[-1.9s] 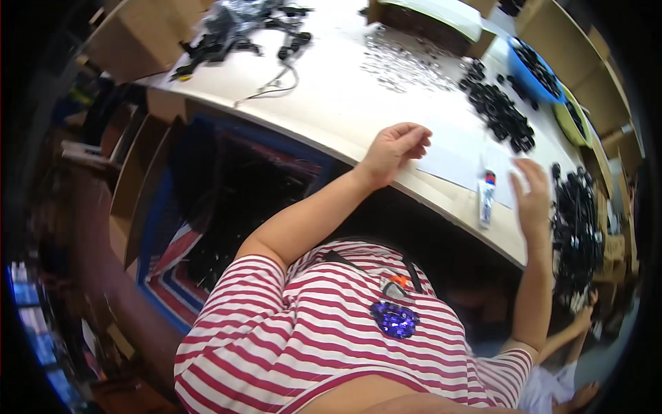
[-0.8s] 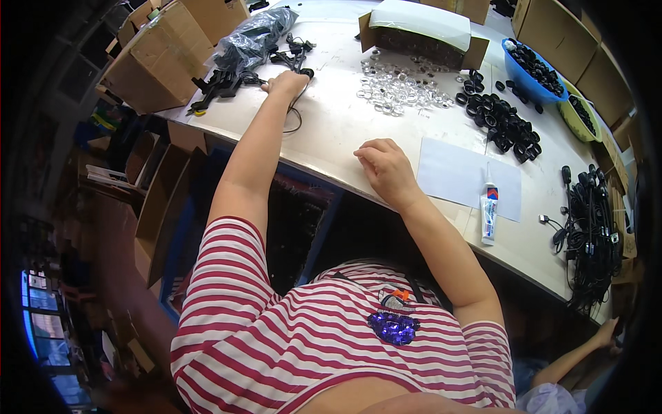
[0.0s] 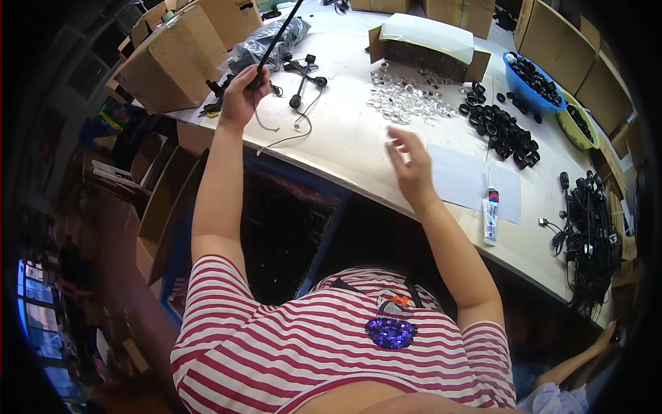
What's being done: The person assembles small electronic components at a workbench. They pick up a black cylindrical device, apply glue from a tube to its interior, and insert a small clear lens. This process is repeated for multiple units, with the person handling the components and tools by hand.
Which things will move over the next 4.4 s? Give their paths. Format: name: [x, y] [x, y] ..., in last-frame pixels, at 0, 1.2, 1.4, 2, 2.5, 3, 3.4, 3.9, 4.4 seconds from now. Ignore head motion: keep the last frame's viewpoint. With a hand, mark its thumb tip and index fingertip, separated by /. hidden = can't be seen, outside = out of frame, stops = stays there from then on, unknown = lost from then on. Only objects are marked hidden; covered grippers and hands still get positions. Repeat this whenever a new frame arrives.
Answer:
black gooseneck clip lamp: [271, 50] [379, 229] [381, 233] [388, 246] [402, 262] [399, 261] [405, 265] [409, 265] [412, 263]
left hand: [252, 68]/[264, 71] [337, 205]/[368, 179] [351, 208]/[374, 189] [395, 239]/[404, 220] [412, 275]/[419, 262] [394, 254]/[398, 246] [400, 262]/[401, 259] [407, 260]/[405, 256] [409, 258]/[407, 253]
right hand: [390, 147]/[391, 132] [403, 264]/[401, 258] [401, 270]/[401, 257] [427, 254]/[424, 238] [395, 250]/[395, 242] [405, 264]/[405, 259] [416, 262]/[413, 259] [420, 266]/[417, 265] [420, 267]/[418, 266]

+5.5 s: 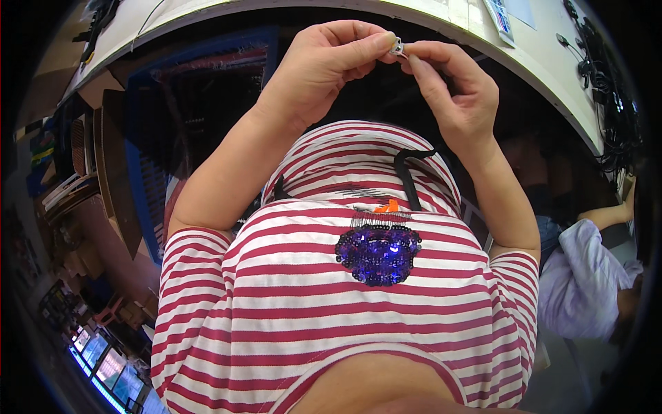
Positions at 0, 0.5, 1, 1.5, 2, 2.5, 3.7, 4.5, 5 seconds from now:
black gooseneck clip lamp: [397, 54] [399, 70] [394, 53] [390, 55] [405, 45] [370, 39] [362, 7] [370, 26] [376, 27]
white glue tube: [500, 18] [500, 18] [500, 18] [500, 18] [500, 18] [500, 18] [417, 42] [418, 62] [424, 65]
left hand: [384, 38]/[392, 40] [393, 69]/[389, 70] [387, 44]/[386, 53] [384, 47]/[382, 59] [388, 62]/[388, 44] [395, 52]/[397, 40] [413, 24]/[411, 12] [419, 47]/[412, 37] [424, 45]/[413, 40]
right hand: [411, 67]/[408, 50] [413, 74]/[405, 63] [406, 65]/[407, 54] [405, 69]/[398, 61] [412, 47]/[411, 36] [404, 99]/[396, 87] [415, 16]/[424, 25] [410, 34]/[425, 54] [413, 33]/[434, 56]

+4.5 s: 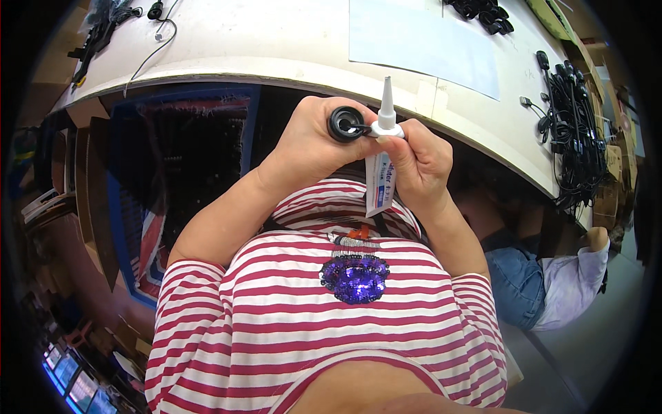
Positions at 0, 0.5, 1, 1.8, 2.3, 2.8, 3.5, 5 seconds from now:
black gooseneck clip lamp: [346, 124] [352, 122] [357, 114] [338, 132] [344, 128] [346, 127] [365, 116] [372, 80]
white glue tube: [383, 160] [387, 161] [396, 149] [466, 169] [440, 171] [412, 184] [455, 110] [463, 87]
left hand: [385, 147]/[381, 134] [390, 143]/[382, 134] [391, 141]/[388, 116] [373, 152]/[348, 144] [357, 138]/[351, 131] [356, 140]/[355, 129] [379, 161]/[383, 117] [402, 106]/[409, 55]
right hand: [379, 137]/[390, 150] [382, 134]/[398, 150] [393, 121]/[405, 139] [448, 121]/[462, 179] [409, 125]/[427, 173] [392, 135]/[384, 165] [465, 73]/[453, 92] [335, 156]/[334, 157]

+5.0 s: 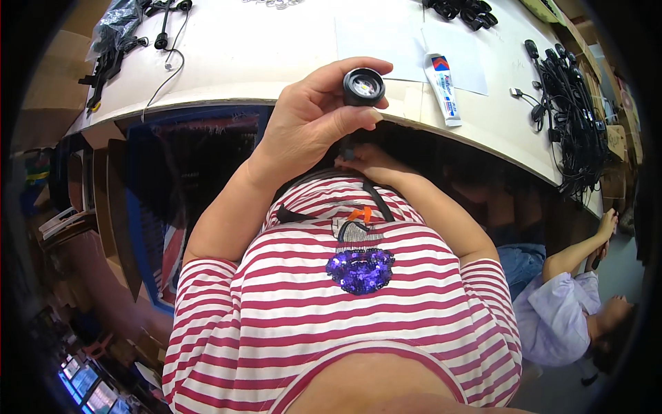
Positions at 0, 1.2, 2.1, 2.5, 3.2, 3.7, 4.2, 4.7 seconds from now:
black gooseneck clip lamp: [362, 91] [245, 82] [316, 80] [347, 79] [371, 84] [337, 81] [310, 82] [315, 82]
small clear lens: hidden [305, 1] [368, 52] [353, 72] [376, 80] [341, 74] [311, 75] [319, 75]
black plastic ring cap: hidden hidden hidden hidden hidden [447, 13] [350, 47] [356, 36]
left hand: [378, 115]/[383, 68] [250, 94]/[266, 58] [308, 96]/[337, 78] [350, 97]/[360, 84] [371, 104]/[382, 83] [344, 96]/[354, 79] [312, 96]/[327, 79] [317, 98]/[329, 77]
right hand: [339, 163]/[339, 164] [301, 5]/outside [371, 52]/[378, 44] [364, 80]/[357, 59] [429, 41]/[426, 19] [447, 15]/[449, 16] [360, 37]/[361, 41] [358, 45]/[349, 31]

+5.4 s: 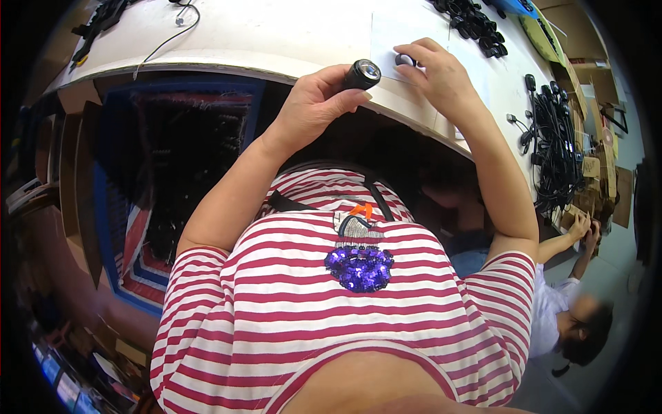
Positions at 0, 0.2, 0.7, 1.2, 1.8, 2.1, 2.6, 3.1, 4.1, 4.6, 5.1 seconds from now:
black gooseneck clip lamp: [362, 76] [368, 80] [384, 95] [399, 106] [403, 100] [405, 95] [405, 92] [376, 98] [534, 115] stops
black plastic ring cap: [404, 61] [403, 57] [402, 92] [419, 103] [421, 98] [424, 91] [423, 88] outside [531, 78] stops
left hand: [366, 94]/[374, 77] [371, 100]/[376, 86] [390, 118]/[396, 105] [404, 129]/[408, 114] [411, 123]/[410, 105] [410, 119]/[408, 102] [415, 114]/[415, 98] [354, 4]/[381, 7] [343, 47]/[354, 27] [264, 27]/[266, 10] outside
right hand: [404, 67]/[397, 47] [403, 74]/[398, 47] [404, 114]/[396, 78] [416, 130]/[417, 91] [417, 107]/[436, 97] [422, 108]/[432, 93] [430, 99]/[432, 83] [382, 149]/[376, 132] [590, 141]/[593, 134] [548, 119]/[552, 108] [369, 88]/[367, 72]

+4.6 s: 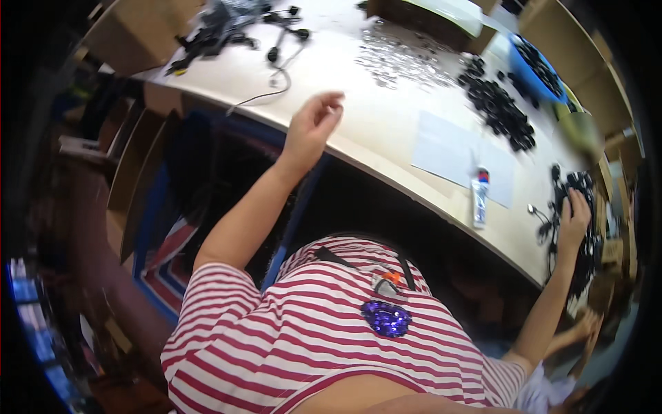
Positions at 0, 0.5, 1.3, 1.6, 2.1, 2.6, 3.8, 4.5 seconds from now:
black gooseneck clip lamp: [281, 37] [264, 37] [241, 37] [246, 50] [254, 53] stops
black gooseneck clip lamp: [289, 29] [289, 29] [289, 29] [289, 29] [295, 26] outside [228, 352] [367, 226]
left hand: [334, 111]/[337, 96] [283, 56]/[269, 53] [237, 45]/[245, 48] [243, 68]/[238, 71] [323, 36]/[304, 27] outside [143, 138]/[140, 111] [264, 150]/[325, 125]
right hand: [566, 203]/[571, 192] [407, 176]/[406, 162] [408, 175]/[408, 163] [407, 176]/[407, 164] [406, 175]/[406, 163] [405, 175]/[405, 163] [415, 191]/[442, 127] [388, 230]/[381, 242]

